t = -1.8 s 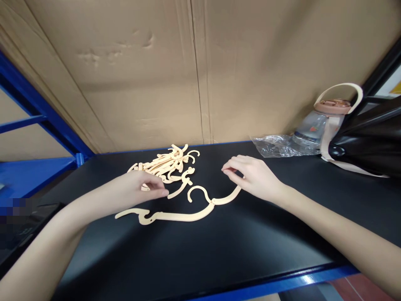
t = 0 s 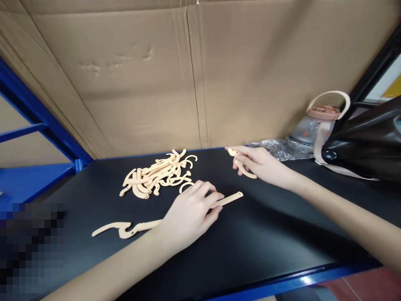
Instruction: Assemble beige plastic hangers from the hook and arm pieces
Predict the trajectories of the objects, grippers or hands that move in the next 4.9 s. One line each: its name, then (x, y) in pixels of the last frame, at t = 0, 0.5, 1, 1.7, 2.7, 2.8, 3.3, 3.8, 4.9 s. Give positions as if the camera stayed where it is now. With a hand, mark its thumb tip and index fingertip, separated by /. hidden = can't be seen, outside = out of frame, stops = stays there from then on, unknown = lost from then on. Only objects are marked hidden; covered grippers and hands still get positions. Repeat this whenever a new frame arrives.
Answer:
beige plastic hanger with hook: (195, 209) (191, 202) (187, 195) stops
curved beige hanger arm piece: (241, 165) (243, 175) (243, 180) (243, 184) (243, 178) (242, 179) (241, 184) (242, 187) (241, 191)
left hand: (219, 206)/(222, 200) (220, 195)/(222, 195) (215, 190)/(216, 193) (217, 192)/(217, 195) (214, 188)/(214, 190) (215, 188)/(215, 190) (215, 190)/(216, 192) (217, 192)/(217, 195) (219, 190)/(221, 192)
right hand: (236, 156)/(224, 151) (238, 173)/(237, 175) (236, 181)/(239, 186) (236, 185)/(240, 188) (233, 182)/(238, 182) (231, 184)/(237, 182) (228, 187)/(238, 187) (231, 191)/(241, 192) (231, 194)/(241, 195)

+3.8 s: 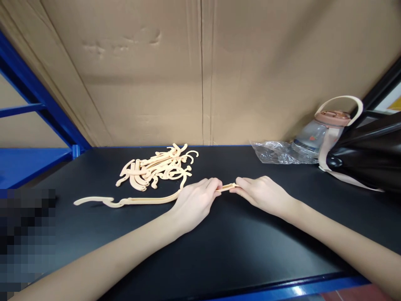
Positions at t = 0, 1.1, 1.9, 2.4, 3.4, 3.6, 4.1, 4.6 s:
curved beige hanger arm piece: (244, 186) (243, 190) (239, 195) (244, 194) (242, 194) (243, 195) (242, 199) (241, 203)
left hand: (217, 189)/(218, 193) (220, 187)/(222, 190) (218, 194)/(219, 202) (220, 194)/(218, 205) (221, 201)/(219, 208) (221, 200)/(220, 209) (221, 201)/(218, 211) (221, 211)/(218, 217)
right hand: (233, 190)/(242, 192) (233, 193)/(243, 195) (229, 199)/(244, 203) (236, 200)/(244, 205) (235, 205)/(237, 206) (234, 210)/(234, 207) (235, 208)/(231, 212) (235, 212)/(233, 218)

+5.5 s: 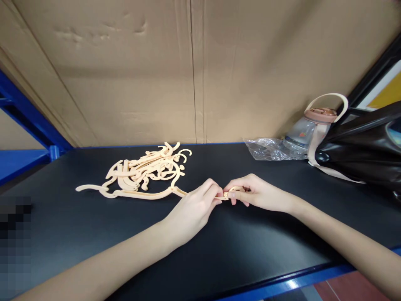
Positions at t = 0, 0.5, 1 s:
beige plastic hanger with hook: (173, 190) (168, 193) (166, 195)

